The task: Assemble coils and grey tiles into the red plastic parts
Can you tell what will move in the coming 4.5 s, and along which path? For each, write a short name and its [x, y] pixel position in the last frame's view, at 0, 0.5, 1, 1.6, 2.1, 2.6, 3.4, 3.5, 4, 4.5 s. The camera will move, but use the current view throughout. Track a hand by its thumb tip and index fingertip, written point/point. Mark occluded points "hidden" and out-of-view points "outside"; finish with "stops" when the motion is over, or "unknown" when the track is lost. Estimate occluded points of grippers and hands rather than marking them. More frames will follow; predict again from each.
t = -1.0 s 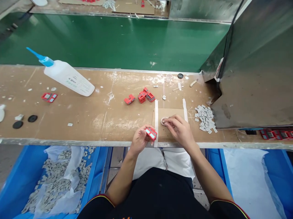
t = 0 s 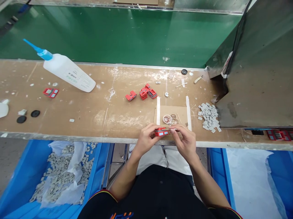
red plastic toy cab: [162, 132] [162, 132] [160, 132] [161, 134] [162, 136] [162, 136] [162, 142] [162, 142] [161, 144] [162, 140]
thin wooden glue stick: [168, 129] [167, 128] [169, 119] hidden hidden hidden hidden hidden hidden hidden
small grey tile: hidden hidden hidden hidden hidden hidden [169, 140] [167, 140] [165, 140] [163, 139]
left hand: [164, 135]/[165, 130] [164, 135]/[165, 131] [163, 135]/[163, 130] [163, 139]/[163, 128] [163, 140]/[164, 128] [163, 141]/[164, 130] [162, 144]/[166, 133] [162, 144]/[166, 134] [162, 143]/[165, 139] [165, 147]/[165, 140]
right hand: [172, 129]/[167, 130] [171, 129]/[166, 130] [173, 119]/[169, 117] [200, 120]/[194, 119] [197, 123]/[195, 124] [196, 133]/[190, 133] [169, 140]/[167, 140] [166, 139]/[166, 139] [168, 142]/[164, 145] [166, 142]/[164, 134]

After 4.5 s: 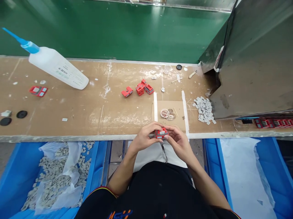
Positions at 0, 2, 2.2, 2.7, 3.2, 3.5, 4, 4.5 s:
red plastic toy cab: [140, 90] [139, 103] [144, 116] [149, 121] [153, 127] [156, 127] stops
thin wooden glue stick: hidden hidden hidden hidden [164, 113] [170, 118] [162, 123] [169, 118]
left hand: [164, 140]/[163, 133] [144, 104]/[140, 98] [143, 114]/[144, 107] [148, 124]/[148, 115] [157, 130]/[156, 123] [157, 129]/[158, 125] stops
right hand: [164, 135]/[162, 127] [263, 126]/[261, 124] [257, 135]/[255, 135] [181, 124]/[180, 121] [168, 111]/[164, 112] [176, 118]/[171, 117] [166, 123]/[160, 124] [174, 118]/[169, 119]

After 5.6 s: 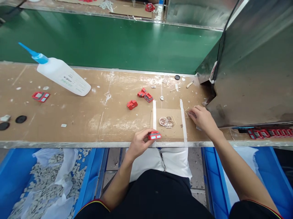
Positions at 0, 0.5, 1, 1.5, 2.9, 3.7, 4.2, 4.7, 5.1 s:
red plastic toy cab: [155, 136] [156, 139] [156, 142] [155, 142] [155, 138] [164, 148] [228, 153] hidden hidden
red plastic toy cab: [132, 105] [132, 105] [132, 105] [132, 105] [132, 105] [132, 105] [132, 105] [131, 115] [148, 125]
left hand: [155, 138]/[157, 134] [155, 140]/[159, 130] [156, 143]/[159, 138] [154, 142]/[159, 140] [157, 143]/[157, 135] [168, 152]/[169, 144] [152, 122]/[153, 116] [136, 116]/[132, 111] [150, 126]/[147, 119]
right hand: [189, 113]/[188, 115] [186, 123]/[183, 123] [160, 137]/[159, 139] [162, 141]/[157, 143] [159, 140]/[157, 136] [171, 148]/[170, 152] [232, 154]/[228, 158] unknown

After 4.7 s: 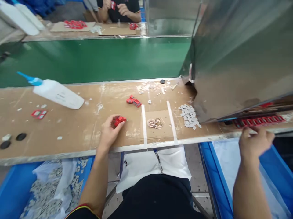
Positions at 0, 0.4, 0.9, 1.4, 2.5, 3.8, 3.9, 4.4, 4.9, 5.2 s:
red plastic toy cab: [120, 121] [135, 127] [128, 134] [143, 136] [146, 136] [146, 137] stops
left hand: [124, 121]/[121, 117] [135, 128]/[135, 123] [131, 137]/[131, 129] [148, 141]/[144, 133] [148, 140]/[147, 134] [147, 140]/[147, 135] stops

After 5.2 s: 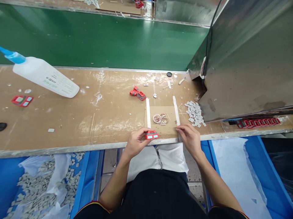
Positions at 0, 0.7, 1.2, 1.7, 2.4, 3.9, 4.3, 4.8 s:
red plastic toy cab: [141, 96] [141, 96] [141, 96] [141, 96] [141, 96] [129, 121] [144, 130] [150, 134]
small grey tile: hidden [161, 136] [157, 137] [153, 137] hidden hidden hidden hidden
left hand: [153, 138]/[153, 133] [153, 140]/[155, 131] [152, 141]/[155, 138] [154, 140]/[155, 137] [153, 139]/[153, 138] [132, 121]/[131, 113] [151, 135]/[148, 128] [153, 137]/[152, 132]
right hand: [177, 128]/[175, 130] [163, 133]/[162, 137] [157, 135]/[156, 140] [157, 140]/[153, 134] [154, 139]/[152, 134] [243, 123]/[242, 124] [194, 132]/[192, 129] [159, 117]/[155, 119]

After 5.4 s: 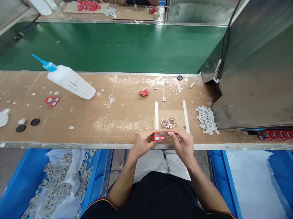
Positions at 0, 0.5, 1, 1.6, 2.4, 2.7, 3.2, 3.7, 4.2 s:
red plastic toy cab: [158, 137] [158, 137] [158, 137] [158, 138] [160, 146] [160, 147] [159, 146] [161, 143] [162, 142]
thin wooden glue stick: [164, 133] [164, 134] [167, 123] hidden hidden hidden hidden hidden hidden
small grey tile: hidden hidden hidden hidden [180, 143] [163, 144] [162, 143] [161, 142] hidden
left hand: [159, 140]/[161, 135] [160, 140]/[161, 135] [160, 140]/[161, 132] [160, 141]/[161, 134] [160, 147]/[164, 136] [162, 150]/[162, 143] [159, 147]/[161, 145] [162, 150]/[163, 143] [159, 143]/[159, 143]
right hand: [170, 132]/[164, 134] [166, 133]/[160, 135] [171, 123]/[167, 123] [202, 126]/[199, 128] [182, 142]/[178, 142] [164, 142]/[163, 145] [165, 144]/[163, 150] [161, 147]/[160, 139] [160, 144]/[158, 139]

